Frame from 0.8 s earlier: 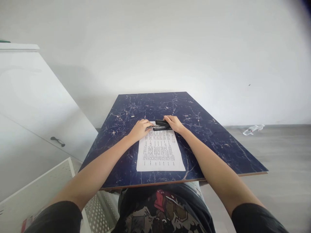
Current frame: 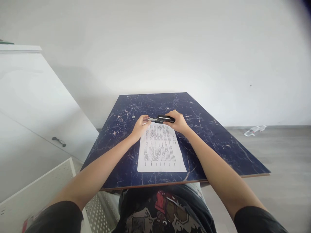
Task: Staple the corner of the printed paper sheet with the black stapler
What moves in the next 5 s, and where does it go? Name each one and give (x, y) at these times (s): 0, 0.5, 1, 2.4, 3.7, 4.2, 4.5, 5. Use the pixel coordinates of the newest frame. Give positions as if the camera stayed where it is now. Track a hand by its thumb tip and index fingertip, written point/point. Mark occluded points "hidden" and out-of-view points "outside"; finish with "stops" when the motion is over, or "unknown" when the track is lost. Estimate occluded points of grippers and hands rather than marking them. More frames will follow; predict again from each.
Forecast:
black stapler: (164, 120) (156, 121) (155, 121) (159, 127) (161, 127) (160, 128) stops
small strip of staples: hidden hidden hidden hidden hidden (161, 120) (177, 115) (183, 115)
left hand: (151, 122)/(150, 118) (145, 117)/(151, 121) (144, 119)/(147, 121) (156, 126)/(153, 121) (157, 128)/(157, 128) (151, 124)/(155, 123) (135, 117)/(137, 114) (135, 121)/(137, 119)
right hand: (164, 122)/(164, 118) (162, 123)/(154, 122) (160, 126)/(153, 125) (156, 128)/(153, 124) (158, 131)/(157, 126) (161, 123)/(163, 121) (176, 115)/(179, 115) (184, 116)/(183, 115)

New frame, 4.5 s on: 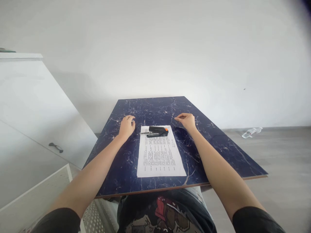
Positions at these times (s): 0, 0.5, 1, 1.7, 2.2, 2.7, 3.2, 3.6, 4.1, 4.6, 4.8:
small strip of staples: (134, 121) (136, 121) (137, 121) (145, 128) hidden hidden hidden hidden hidden hidden hidden
left hand: (134, 121)/(136, 118) (134, 125)/(136, 123) (136, 121)/(139, 122) (147, 129)/(148, 129) (148, 134)/(148, 133) (148, 134)/(148, 134) (147, 134)/(148, 135) (139, 134)/(148, 130) (144, 134)/(149, 128) (146, 133)/(150, 129) (147, 133)/(150, 129)
right hand: (174, 118)/(177, 119) (182, 119)/(181, 119) (182, 120)/(180, 117) (181, 121)/(178, 120) (179, 121)/(176, 120) (178, 121)/(175, 121) (177, 122)/(175, 121) (170, 121)/(168, 121) (165, 136)/(160, 128) stops

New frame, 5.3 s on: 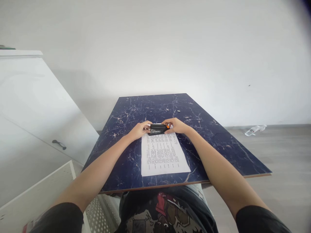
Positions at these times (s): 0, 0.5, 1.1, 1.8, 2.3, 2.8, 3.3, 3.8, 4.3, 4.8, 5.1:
black stapler: (159, 129) (159, 130) (160, 130) (159, 130) (159, 130) (161, 129) (188, 127) (200, 127) stops
printed paper sheets: (163, 150) (166, 152) (166, 152) (166, 152) (166, 152) (167, 150) (196, 147) (208, 146) stops
left hand: (150, 132)/(153, 126) (151, 132)/(154, 127) (151, 133)/(154, 127) (145, 128)/(149, 129) stops
right hand: (166, 133)/(162, 126) (164, 134)/(161, 127) (165, 134)/(161, 127) (163, 134)/(160, 128) (160, 133)/(157, 127) (163, 132)/(161, 129) (189, 130)/(186, 126) (201, 131)/(199, 126) (159, 131)/(162, 134) (148, 133)/(150, 134) (149, 133)/(150, 135)

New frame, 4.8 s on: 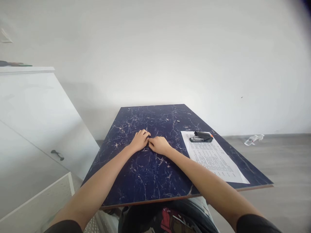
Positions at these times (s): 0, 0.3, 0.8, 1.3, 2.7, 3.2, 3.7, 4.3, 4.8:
black stapler: (202, 137) (202, 137) (202, 137) (202, 137) (202, 137) (201, 137) (183, 137) (137, 139) (136, 139)
printed paper sheets: (210, 156) (210, 156) (210, 156) (210, 156) (210, 156) (210, 156) (190, 156) (141, 158) (137, 159)
left hand: (148, 138)/(150, 136) (148, 138)/(150, 136) (148, 138)/(150, 136) (148, 138)/(150, 136) (148, 138)/(150, 136) (148, 138)/(150, 136) (148, 135)/(149, 135) (196, 214)/(191, 208) (191, 204)/(188, 203)
right hand: (150, 143)/(151, 144) (151, 143)/(152, 145) (151, 143)/(152, 145) (151, 143)/(152, 146) (163, 139)/(164, 140) (200, 139)/(198, 133) (184, 139)/(182, 136) (139, 142)/(137, 138) (158, 124)/(157, 121)

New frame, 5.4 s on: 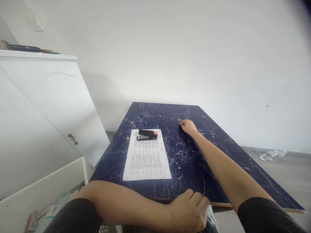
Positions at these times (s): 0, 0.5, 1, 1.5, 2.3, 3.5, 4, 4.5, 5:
black stapler: (147, 135) (147, 135) (147, 135) (147, 135) (147, 135) (173, 138) (178, 133) (194, 131) (193, 131)
printed paper sheets: (147, 154) (147, 154) (147, 154) (147, 154) (147, 154) (177, 160) stops
small strip of staples: (180, 124) (146, 122) (139, 124) stops
left hand: (203, 212)/(198, 210) (202, 214)/(197, 211) (201, 211)/(197, 211) (201, 211)/(197, 212) (200, 211)/(197, 212) outside/(209, 227) (163, 123)/(163, 126) (170, 138)/(171, 134) (170, 138)/(173, 136)
right hand: (182, 124)/(179, 125) (148, 122)/(147, 125) (144, 122)/(144, 123) (149, 140)/(149, 132) (149, 139)/(148, 133) (175, 143)/(176, 138) (178, 134)/(175, 128) (193, 131)/(190, 125) (192, 133)/(188, 127)

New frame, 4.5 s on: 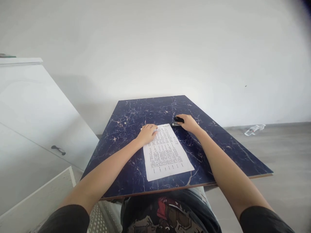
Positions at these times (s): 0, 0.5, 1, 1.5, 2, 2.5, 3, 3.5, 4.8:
black stapler: (179, 122) (179, 122) (177, 122) (176, 123) (175, 122) (172, 122) stops
right hand: (179, 122)/(175, 116) (177, 124)/(174, 119) (176, 125)/(171, 120) (174, 125)/(170, 120) (171, 122)/(169, 119) (171, 115)/(170, 122) stops

